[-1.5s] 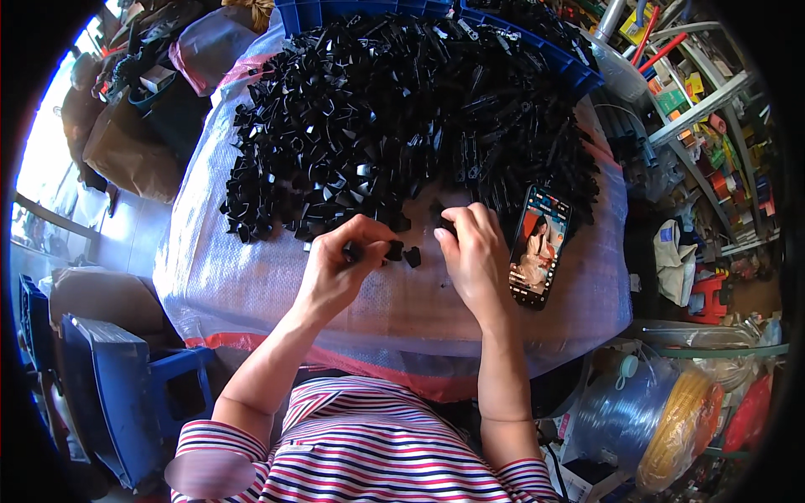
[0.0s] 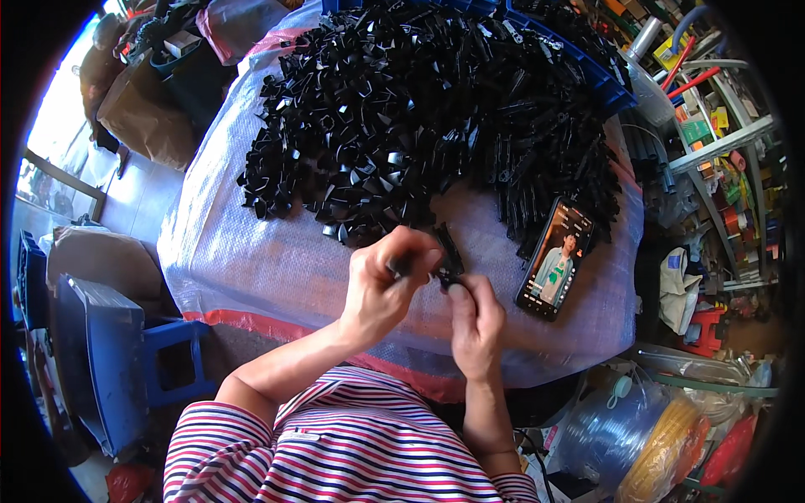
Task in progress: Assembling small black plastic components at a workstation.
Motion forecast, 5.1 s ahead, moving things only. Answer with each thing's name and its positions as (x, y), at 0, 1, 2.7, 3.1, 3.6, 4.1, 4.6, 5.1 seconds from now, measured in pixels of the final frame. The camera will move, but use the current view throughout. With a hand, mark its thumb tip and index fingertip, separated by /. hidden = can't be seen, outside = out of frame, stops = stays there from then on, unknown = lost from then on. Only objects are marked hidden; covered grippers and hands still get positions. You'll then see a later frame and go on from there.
bunch of black plastic parts: (399, 265) (436, 287) (372, 235) (372, 31) hidden hidden hidden hidden
long black plastic part: (448, 246) (462, 267) hidden hidden hidden hidden hidden hidden
small black plastic clip: hidden hidden hidden hidden hidden (376, 284) (398, 279) (420, 274)
left hand: (435, 255)/(434, 253) (420, 275)/(435, 267) (373, 211)/(388, 202) outside/(385, 13) (425, 135)/(441, 95) (365, 212)/(380, 186) (376, 281)/(386, 265) (412, 266)/(426, 256)
right hand: (453, 286)/(451, 287) (469, 278)/(473, 251) (479, 218)/(502, 206) (482, 231)/(492, 204) (487, 220)/(495, 197) (468, 244)/(465, 223) (465, 230)/(474, 208) (424, 302)/(459, 285)

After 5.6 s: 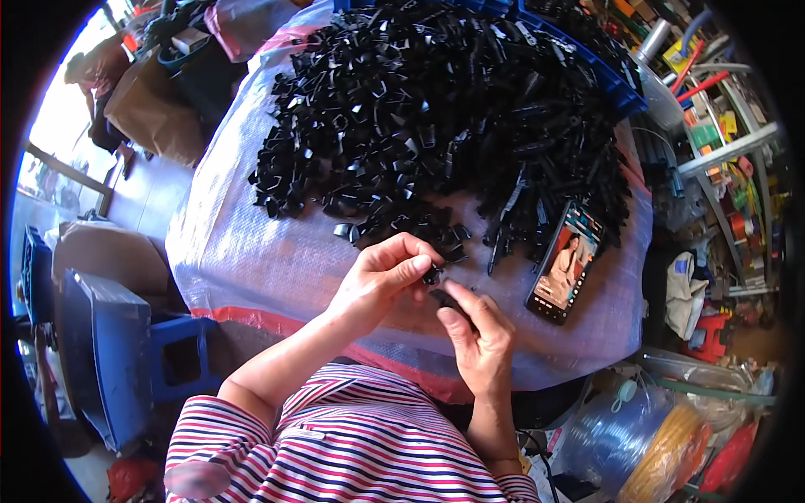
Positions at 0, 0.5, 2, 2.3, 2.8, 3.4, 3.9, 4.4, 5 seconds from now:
long black plastic part: (447, 299) (446, 293) (392, 239) (390, 244) (399, 252) hidden hidden hidden hidden
long black plastic part: hidden hidden (475, 303) (462, 289) (459, 289) hidden hidden hidden hidden
bunch of black plastic parts: hidden hidden hidden hidden hidden (401, 230) (411, 244) (419, 255) (407, 246)
long black plastic part: hidden hidden hidden hidden hidden hidden (508, 243) (480, 286) (474, 297)
left hand: (421, 254)/(432, 254) (429, 267)/(433, 268) (431, 258)/(437, 243) (432, 255)/(434, 253) (441, 260)/(441, 258) (397, 221)/(407, 215) (438, 267)/(457, 242) (446, 269)/(446, 258) (450, 280)/(447, 259)
right hand: (447, 307)/(454, 291) (453, 304)/(456, 299) (459, 309)/(475, 293) (459, 302)/(474, 289) (469, 297)/(471, 291) (499, 229)/(496, 209) (499, 247)/(517, 230) (469, 289)/(486, 274) (439, 301)/(454, 275)

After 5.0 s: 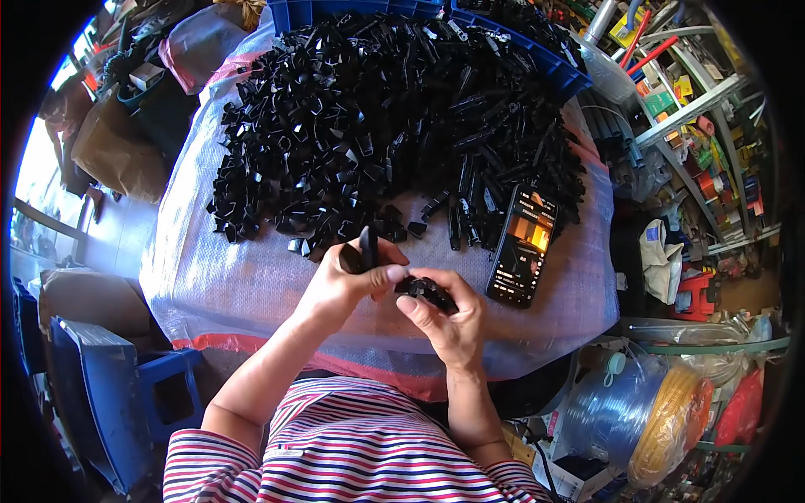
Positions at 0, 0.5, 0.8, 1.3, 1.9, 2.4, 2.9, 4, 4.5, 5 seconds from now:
bunch of black plastic parts: (358, 253) (360, 251) (361, 258) (335, 286) (339, 259) (350, 278) (326, 285) hidden hidden hidden
long black plastic part: (430, 293) (439, 282) (422, 290) (389, 292) (411, 291) (404, 285) (379, 279) hidden hidden hidden
small black plastic clip: (404, 273) (403, 271) (402, 274) (395, 274) (387, 272) hidden hidden hidden hidden hidden
left hand: (404, 280)/(399, 260) (399, 258)/(398, 259) (403, 264)/(398, 260) (371, 273)/(366, 264) (379, 258)/(382, 257) (387, 273)/(383, 269) (348, 276)/(367, 256) outside (377, 232)/(382, 216) (350, 219)/(361, 210)
right hand: (396, 301)/(408, 274) (433, 292)/(438, 276) (428, 298)/(428, 290) (392, 294)/(396, 298) (415, 294)/(420, 297) (407, 291)/(411, 297) (369, 292)/(382, 274) (432, 215)/(435, 191) (421, 280)/(422, 262) (397, 283)/(404, 264)

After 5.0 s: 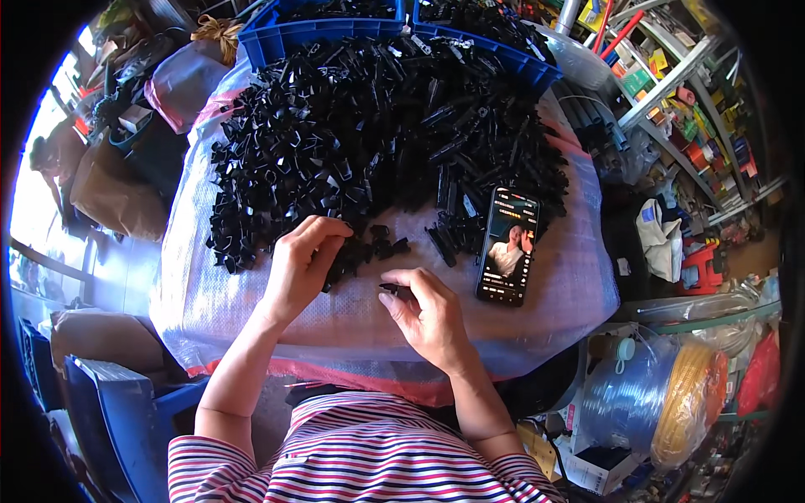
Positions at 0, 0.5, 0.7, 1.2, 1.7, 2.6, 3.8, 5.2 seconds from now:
long black plastic part: (396, 290) (382, 292) (389, 289) (408, 286) (390, 287) (348, 233) (344, 268) hidden
long black plastic part: hidden hidden hidden hidden hidden (428, 282) (412, 284) hidden
left hand: (336, 241)/(345, 231) (359, 286)/(371, 240) (370, 272)/(375, 262) (371, 257)/(381, 261) (376, 272)/(377, 269) (367, 239)/(372, 219) (368, 252)/(379, 253) (400, 265)/(409, 253)
right hand: (386, 296)/(391, 277) (363, 300)/(368, 270) (370, 296)/(378, 269) (409, 294)/(414, 279) (394, 291)/(399, 293) (415, 286)/(432, 274) (412, 291)/(414, 275) (434, 285)/(452, 269)

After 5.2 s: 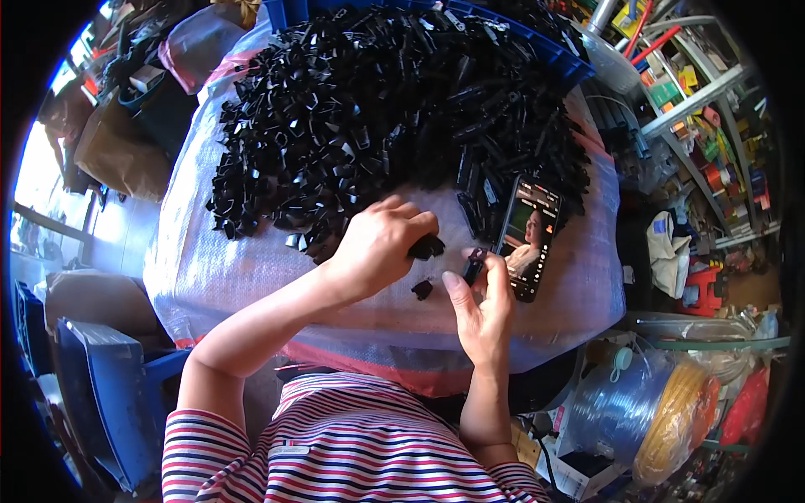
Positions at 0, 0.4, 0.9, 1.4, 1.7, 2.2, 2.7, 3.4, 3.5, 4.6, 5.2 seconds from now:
bunch of black plastic parts: (425, 248) (375, 247) (358, 235) (360, 244) (369, 266) (344, 235) (416, 280) (365, 246) (366, 247) (329, 258) (311, 88)
long black plastic part: (474, 265) (444, 284) (450, 276) (420, 278) (412, 279) hidden hidden hidden hidden hidden hidden
small black plastic clip: (423, 289) (423, 289) (423, 289) (423, 289) (423, 289) (423, 289) (416, 279) (404, 261) (403, 261) hidden hidden
long black plastic part: hidden hidden hidden hidden hidden hidden (466, 276) (448, 278) (443, 279) hidden hidden
left hand: (414, 246)/(426, 235) (415, 268)/(417, 267) (399, 241)/(399, 246) (400, 246)/(397, 249) (402, 258)/(394, 262) (368, 235)/(377, 221) (428, 298)/(429, 272) (403, 243)/(401, 242) (403, 243)/(400, 242) (326, 239)/(338, 232) (310, 59)/(322, 60)
right hand: (449, 272)/(469, 257) (423, 279)/(431, 265) (441, 284)/(448, 254) (425, 288)/(424, 283) (413, 284)/(414, 281) (472, 220)/(479, 217) (460, 289)/(475, 271) (442, 284)/(445, 270) (440, 286)/(444, 273) (394, 244)/(408, 230) (437, 223)/(443, 195)

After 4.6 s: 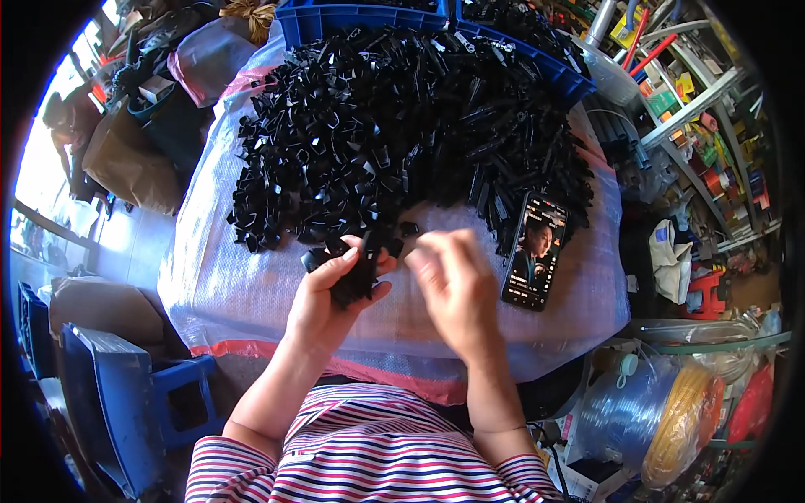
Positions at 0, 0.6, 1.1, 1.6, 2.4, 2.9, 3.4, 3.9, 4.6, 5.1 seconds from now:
bunch of black plastic parts: (352, 269) (331, 103) hidden hidden hidden hidden hidden hidden hidden hidden
long black plastic part: hidden hidden hidden (455, 260) (455, 267) (443, 279) (462, 288) (440, 288) (343, 225) (399, 248)
small black plastic clip: hidden hidden hidden hidden (391, 249) (425, 267) (424, 270) (425, 276) hidden hidden
left hand: (350, 250)/(360, 244) (330, 76)/(341, 77) (421, 24)/(432, 23) (393, 260)/(403, 238) (386, 234)/(397, 225) (411, 256)/(427, 254) (416, 255)/(421, 256) (422, 263)/(426, 261) (377, 222)/(379, 222) (402, 250)/(414, 233)
right hand: (416, 254)/(428, 242) (452, 235)/(457, 208) (464, 237)/(463, 214) (454, 284)/(457, 255) (457, 282)/(464, 269) (445, 294)/(449, 277) (468, 297)/(466, 289) (451, 298)/(451, 297) (443, 241)/(448, 220) (460, 274)/(468, 253)

